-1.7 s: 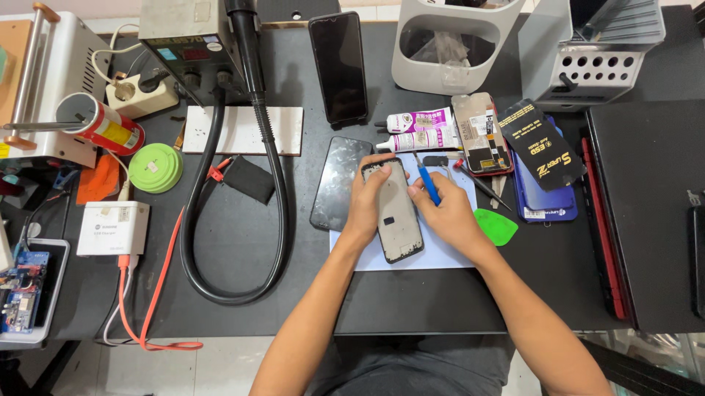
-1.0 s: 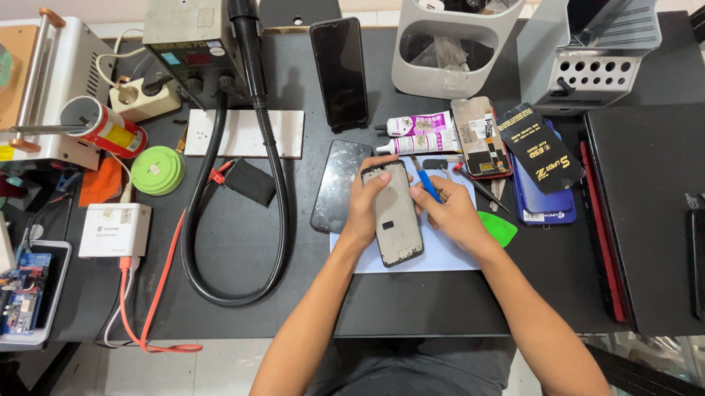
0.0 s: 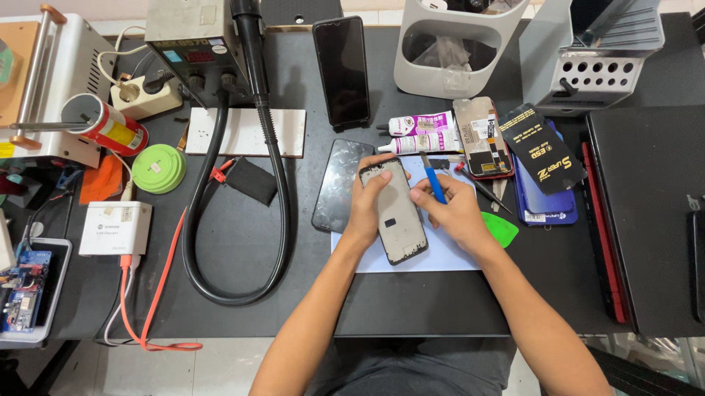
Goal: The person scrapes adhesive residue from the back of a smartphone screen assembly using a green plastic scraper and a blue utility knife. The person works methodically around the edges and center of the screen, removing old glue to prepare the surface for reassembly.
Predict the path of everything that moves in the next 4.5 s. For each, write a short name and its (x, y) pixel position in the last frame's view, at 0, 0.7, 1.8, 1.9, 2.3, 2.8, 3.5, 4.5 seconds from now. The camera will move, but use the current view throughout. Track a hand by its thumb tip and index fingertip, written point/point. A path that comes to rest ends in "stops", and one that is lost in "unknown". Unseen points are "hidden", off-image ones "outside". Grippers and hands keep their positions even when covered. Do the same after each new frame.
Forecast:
smartphone frame with gray metal plate: (394, 211) (392, 210) (392, 211) (390, 210) (393, 211) (390, 208) (387, 203) (383, 198)
blue utility knife: (435, 184) (439, 184) (434, 179) (434, 178) (428, 194) (434, 184) (428, 187) (423, 194)
left hand: (385, 174)/(390, 157) (383, 173)/(387, 155) (383, 170)/(392, 155) (377, 169)/(388, 154) (385, 172)/(392, 156) (379, 169)/(385, 152) (367, 164)/(386, 145) (348, 159)/(373, 143)

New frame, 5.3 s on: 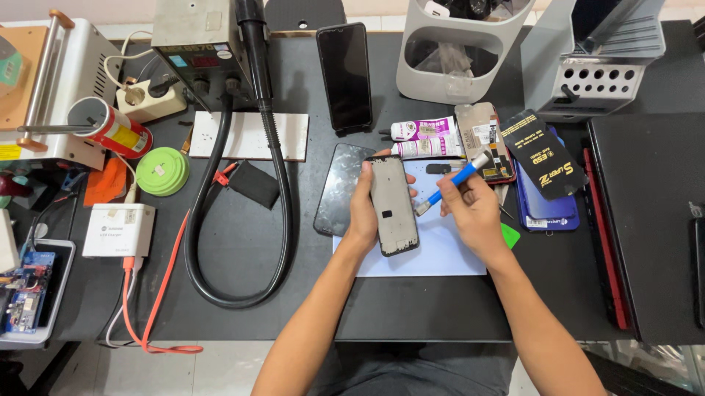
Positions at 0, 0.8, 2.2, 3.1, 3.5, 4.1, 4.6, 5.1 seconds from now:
blue utility knife: (455, 183) (442, 192) (455, 192) (454, 197) (454, 199) (452, 199) stops
right hand: (443, 184)/(440, 183) (433, 196)/(434, 195) (440, 198)/(440, 191) (435, 200)/(438, 199) (436, 202)/(439, 202) (434, 199)/(439, 203) (432, 202)/(437, 208) (429, 197)/(434, 207)

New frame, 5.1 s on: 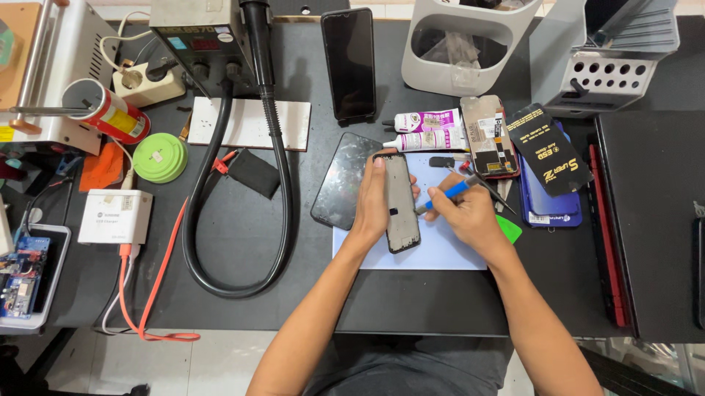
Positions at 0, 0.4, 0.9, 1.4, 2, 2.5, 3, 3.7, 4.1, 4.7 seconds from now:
left hand: (375, 158)/(397, 151) (378, 159)/(399, 151) (376, 160)/(397, 153) (377, 159)/(398, 152) (377, 159)/(399, 153) (359, 154)/(390, 139) (362, 159)/(396, 143) stops
right hand: (430, 190)/(435, 201) (434, 185)/(438, 194) (435, 184)/(438, 192) (434, 180)/(441, 195) (436, 182)/(437, 192) (431, 189)/(431, 180) (416, 191)/(418, 192) (419, 191)/(415, 193) (419, 197)/(419, 194) (422, 190)/(425, 187)

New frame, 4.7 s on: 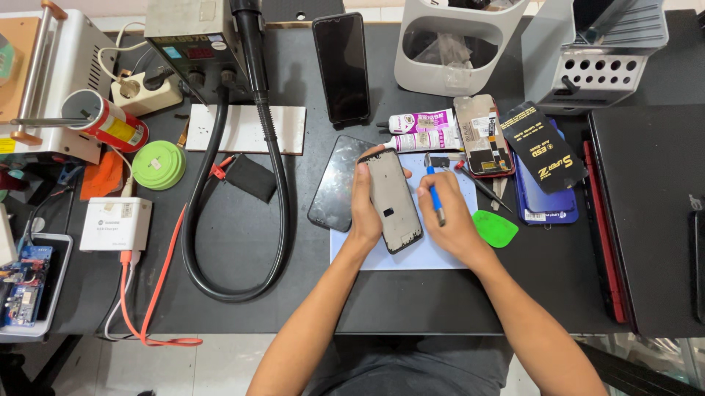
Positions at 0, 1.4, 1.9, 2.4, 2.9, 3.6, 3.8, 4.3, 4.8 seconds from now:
left hand: (359, 162)/(385, 145) (376, 162)/(401, 149) (366, 162)/(389, 147) (364, 163)/(385, 147) (364, 163)/(386, 147) (371, 168)/(393, 145) (374, 169)/(395, 146) stops
right hand: (419, 191)/(422, 188) (417, 198)/(419, 192) (414, 204)/(414, 194) (415, 205)/(414, 194) (417, 207)/(418, 198) (423, 198)/(422, 193) (422, 198)/(422, 192) (423, 199)/(423, 191) (427, 190)/(426, 184)

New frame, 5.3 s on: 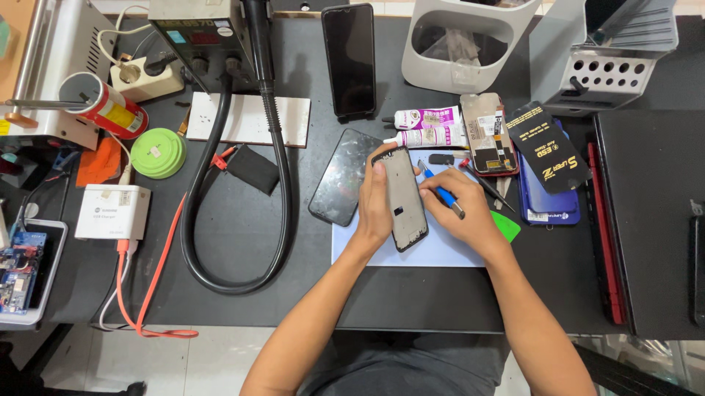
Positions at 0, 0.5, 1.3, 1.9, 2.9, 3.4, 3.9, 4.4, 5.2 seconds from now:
blue utility knife: (443, 192) (434, 191) (436, 193) (431, 194) (474, 178) (453, 183) (442, 195) (459, 190) (457, 190)
left hand: (374, 164)/(396, 144) (370, 163)/(392, 144) (372, 161)/(392, 140) (380, 166)/(393, 143) (364, 148)/(396, 135) (371, 150)/(420, 162) (380, 154)/(419, 166) (382, 155)/(417, 156) (379, 149)/(420, 159)
right hand: (425, 192)/(424, 187) (418, 191)/(420, 185) (422, 194)/(423, 185) (417, 199)/(420, 191) (457, 172)/(450, 172) (443, 179)/(442, 159) (432, 187)/(435, 176) (448, 181)/(453, 168) (446, 181)/(451, 168)

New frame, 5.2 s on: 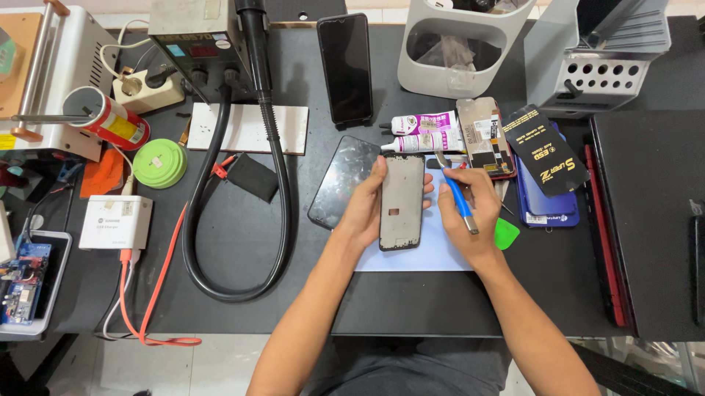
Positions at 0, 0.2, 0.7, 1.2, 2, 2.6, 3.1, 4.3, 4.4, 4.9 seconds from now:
smartphone frame with gray metal plate: (402, 202) (401, 203) (401, 202) (403, 212) (403, 238) (430, 213) (402, 176) (371, 158) (372, 159) (377, 164)
blue utility knife: (456, 194) (456, 193) (449, 197) (434, 207) (445, 191) (480, 180) (455, 185) (520, 168) (520, 170) (520, 181)
metal tweezers: hidden hidden hidden hidden hidden hidden hidden (460, 199) (460, 199) (444, 191)
left hand: (377, 154)/(419, 163) (379, 155)/(422, 163) (377, 154)/(423, 164) (389, 162)/(421, 168) (402, 170)/(445, 191) (453, 252)/(440, 168) (412, 210)/(417, 156) (343, 152)/(392, 148) (344, 152)/(394, 150) (352, 161)/(392, 151)
right hand: (445, 185)/(450, 172) (445, 186)/(449, 174) (437, 188)/(441, 174) (424, 200)/(430, 185) (429, 191)/(433, 184) (465, 165)/(466, 168) (441, 181)/(440, 184) (507, 168)/(526, 168) (489, 169)/(502, 174) (435, 192)/(445, 181)

